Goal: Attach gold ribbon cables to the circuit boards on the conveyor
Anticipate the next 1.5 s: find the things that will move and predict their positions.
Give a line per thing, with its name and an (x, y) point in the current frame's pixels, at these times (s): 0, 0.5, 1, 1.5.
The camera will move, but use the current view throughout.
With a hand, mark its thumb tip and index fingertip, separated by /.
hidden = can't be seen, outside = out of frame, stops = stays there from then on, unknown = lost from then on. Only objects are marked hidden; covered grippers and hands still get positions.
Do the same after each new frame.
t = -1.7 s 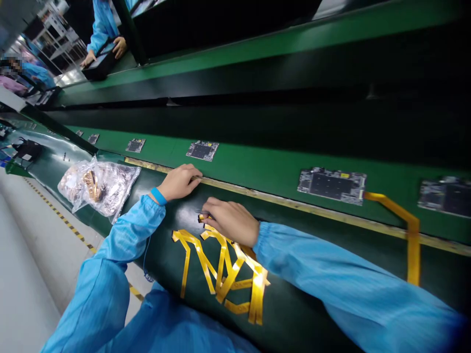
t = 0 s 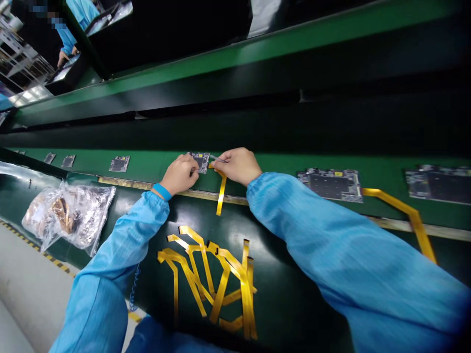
gold ribbon cable: (223, 182) (229, 183) (237, 184) (244, 184)
metal tweezers: (220, 160) (226, 160) (233, 160) (240, 160)
left hand: (193, 171)/(197, 173) (200, 173)/(202, 174) (205, 175)/(209, 174) (228, 186)/(228, 170)
right hand: (212, 163)/(215, 167) (219, 165)/(221, 168) (225, 165)/(226, 169) (230, 165)/(232, 168)

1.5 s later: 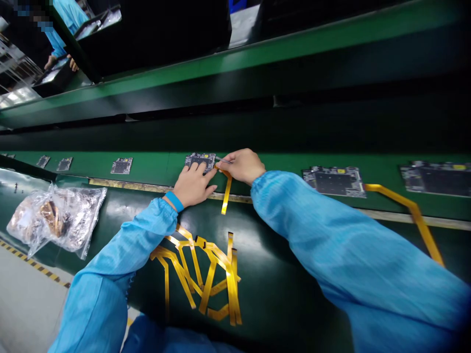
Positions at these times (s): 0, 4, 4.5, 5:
gold ribbon cable: (229, 182) (290, 181) stops
metal tweezers: (224, 160) (221, 215) stops
right hand: (216, 165)/(218, 168) (208, 215)/(209, 217) stops

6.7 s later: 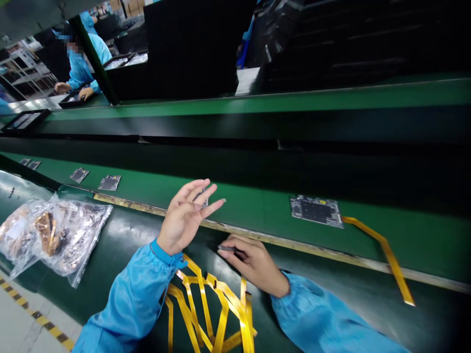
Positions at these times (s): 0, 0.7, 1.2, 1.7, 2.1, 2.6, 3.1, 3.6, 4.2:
gold ribbon cable: hidden hidden hidden hidden (219, 287) (236, 322) (290, 245) (287, 231) (294, 230)
metal tweezers: (233, 251) (232, 251) (232, 250) (231, 253) (228, 283) (240, 296) (304, 218) (285, 204) (295, 201)
left hand: (203, 207)/(203, 185) (125, 293)/(159, 305) unknown
right hand: (219, 249)/(219, 253) (218, 250)/(218, 253) (219, 250)/(218, 251) (217, 251)/(217, 251) (222, 288)/(219, 279) (223, 297)/(230, 304) (286, 215)/(279, 225) (269, 204)/(268, 208) (274, 202)/(277, 198)

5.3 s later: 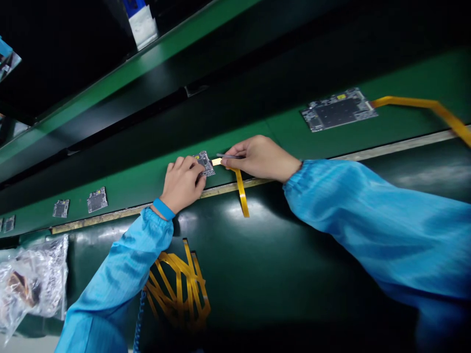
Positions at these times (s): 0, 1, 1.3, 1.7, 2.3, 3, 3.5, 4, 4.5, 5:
gold ribbon cable: (239, 177) (243, 177) (244, 177) (245, 177) (246, 179) (251, 179) (260, 182) (260, 180) (208, 182) (208, 182)
metal tweezers: (232, 156) (237, 153) (237, 154) (239, 153) (239, 154) (242, 153) (244, 150) (249, 149) (176, 239) (137, 240)
circuit board: (202, 165) (204, 166) (204, 166) (204, 167) (204, 168) (205, 167) (208, 166) (209, 168) (186, 188) (186, 188)
left hand: (202, 176)/(203, 174) (206, 183)/(206, 177) (206, 184)/(206, 179) (207, 185)/(207, 180) (208, 186)/(208, 180) (246, 185)/(231, 161) (251, 183)/(233, 159) (239, 184)/(240, 166) (141, 201)/(146, 199) (126, 210)/(131, 206)
right hand: (216, 163)/(221, 165) (220, 160)/(228, 162) (221, 162)/(230, 164) (222, 160)/(230, 162) (226, 161)/(232, 164) (229, 160)/(235, 162) (233, 154)/(232, 154) (237, 151)/(242, 152) (169, 241)/(171, 246) (140, 245)/(141, 243)

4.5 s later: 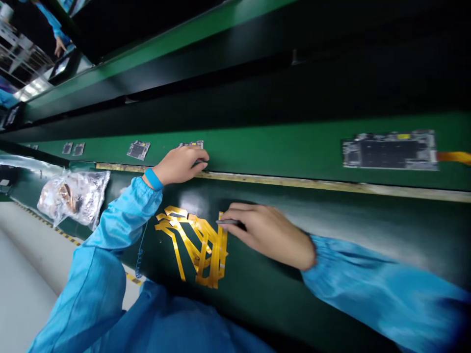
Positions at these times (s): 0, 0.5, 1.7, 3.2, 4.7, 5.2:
gold ribbon cable: hidden (157, 212) (251, 168) (281, 169) (289, 167) (289, 167)
metal tweezers: (230, 223) (176, 204) (301, 150) (275, 149) (246, 190) (210, 222)
circuit board: (192, 147) (192, 147) hidden (236, 145) (240, 153) (240, 153)
left hand: (202, 164)/(206, 165) (177, 168)/(182, 167) (229, 155)/(227, 158) (247, 176)/(247, 162) (212, 163)/(215, 162) (195, 191)/(199, 192)
right hand: (221, 221)/(219, 227) (178, 210)/(176, 209) (264, 158)/(270, 161) (257, 154)/(262, 159) (236, 192)/(238, 188) (199, 225)/(204, 228)

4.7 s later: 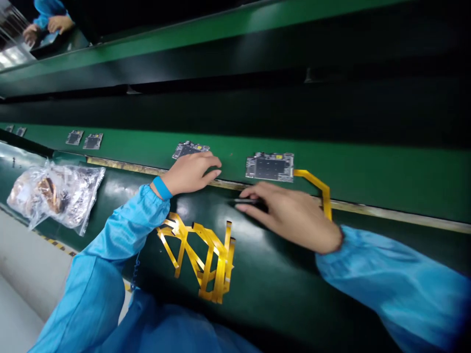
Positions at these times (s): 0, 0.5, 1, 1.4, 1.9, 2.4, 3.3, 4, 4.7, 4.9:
gold ribbon cable: hidden (197, 234) (201, 231) (224, 207) (254, 189) (248, 185) (262, 188) (277, 192) (289, 196) (295, 203)
metal tweezers: (249, 201) (209, 230) (217, 216) (236, 190) (262, 167) (255, 163) (269, 164) (290, 165) (291, 168) (296, 171)
circuit board: (191, 151) (191, 151) (191, 151) (191, 151) (208, 152) (229, 156) (238, 157) (248, 158) (257, 159) (263, 158)
left hand: (217, 170)/(218, 169) (197, 198)/(200, 199) (197, 217)/(197, 222) (207, 184)/(207, 190) (227, 163)/(225, 161) (221, 162)/(222, 168) (234, 180)/(236, 174) (264, 194)/(261, 171) (278, 198)/(273, 172) (270, 189)/(273, 172)
right hand: (239, 202)/(240, 197) (198, 232)/(203, 235) (200, 216)/(203, 224) (217, 188)/(219, 192) (242, 166)/(244, 170) (243, 165)/(240, 167) (253, 165)/(254, 169) (272, 160)/(272, 170) (277, 166)/(281, 169) (278, 171)/(280, 168)

